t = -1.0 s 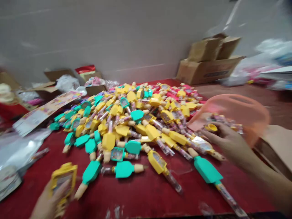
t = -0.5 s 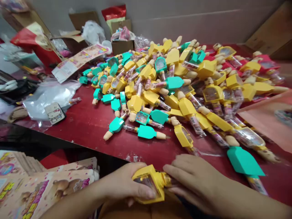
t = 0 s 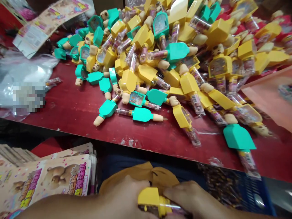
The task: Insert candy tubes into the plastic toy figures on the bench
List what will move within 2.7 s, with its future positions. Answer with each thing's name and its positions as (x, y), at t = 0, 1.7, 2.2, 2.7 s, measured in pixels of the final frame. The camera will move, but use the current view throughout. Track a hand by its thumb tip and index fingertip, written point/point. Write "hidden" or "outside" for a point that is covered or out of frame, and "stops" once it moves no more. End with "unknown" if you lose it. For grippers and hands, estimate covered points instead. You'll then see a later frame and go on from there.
green toy figure: (81, 72) hidden hidden (158, 170)
right hand: (161, 209)/(166, 216) outside unknown

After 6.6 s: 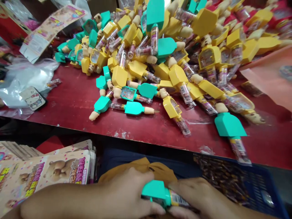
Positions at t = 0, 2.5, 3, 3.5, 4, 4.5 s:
green toy figure: (155, 192) (136, 34) stops
clear candy tube with yellow cap: (180, 200) (142, 52) stops
green toy figure: (101, 82) hidden hidden (144, 138) (143, 189) (144, 173)
clear candy tube with yellow cap: hidden hidden hidden hidden (165, 192) (163, 175)

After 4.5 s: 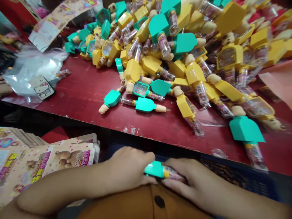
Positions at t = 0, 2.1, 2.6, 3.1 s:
green toy figure: (154, 170) (218, 3) stops
clear candy tube with yellow cap: (172, 174) (211, 28) stops
green toy figure: (119, 66) hidden (168, 148) (160, 180)
clear candy tube with yellow cap: hidden outside (208, 145) (182, 185)
right hand: (163, 179)/(171, 184) outside (205, 147)/(192, 141) (174, 188)/(176, 196)

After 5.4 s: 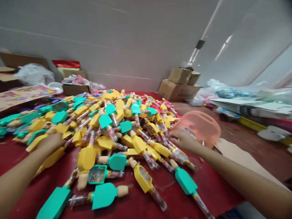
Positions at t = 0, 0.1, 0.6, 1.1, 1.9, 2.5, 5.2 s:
yellow toy figure: hidden hidden hidden outside outside (135, 166) hidden
clear candy tube with yellow cap: hidden hidden hidden (189, 148) outside (154, 167) hidden
right hand: (167, 138)/(168, 140) (170, 145)/(173, 147) (166, 134)/(168, 135) (183, 149)/(182, 152) outside (148, 172)/(151, 174) unknown

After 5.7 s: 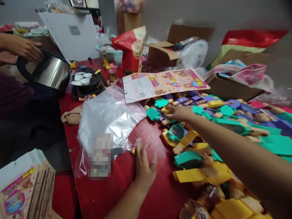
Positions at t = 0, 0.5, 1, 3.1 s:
green toy figure: (161, 104) (157, 102) (160, 122) (156, 120)
left hand: (153, 154)/(149, 144) (151, 152)/(153, 148) (143, 150)/(142, 142) (154, 154)/(158, 155)
right hand: (164, 114)/(166, 108) (162, 110)/(163, 109) (160, 128)/(160, 119) (217, 133)/(213, 125)

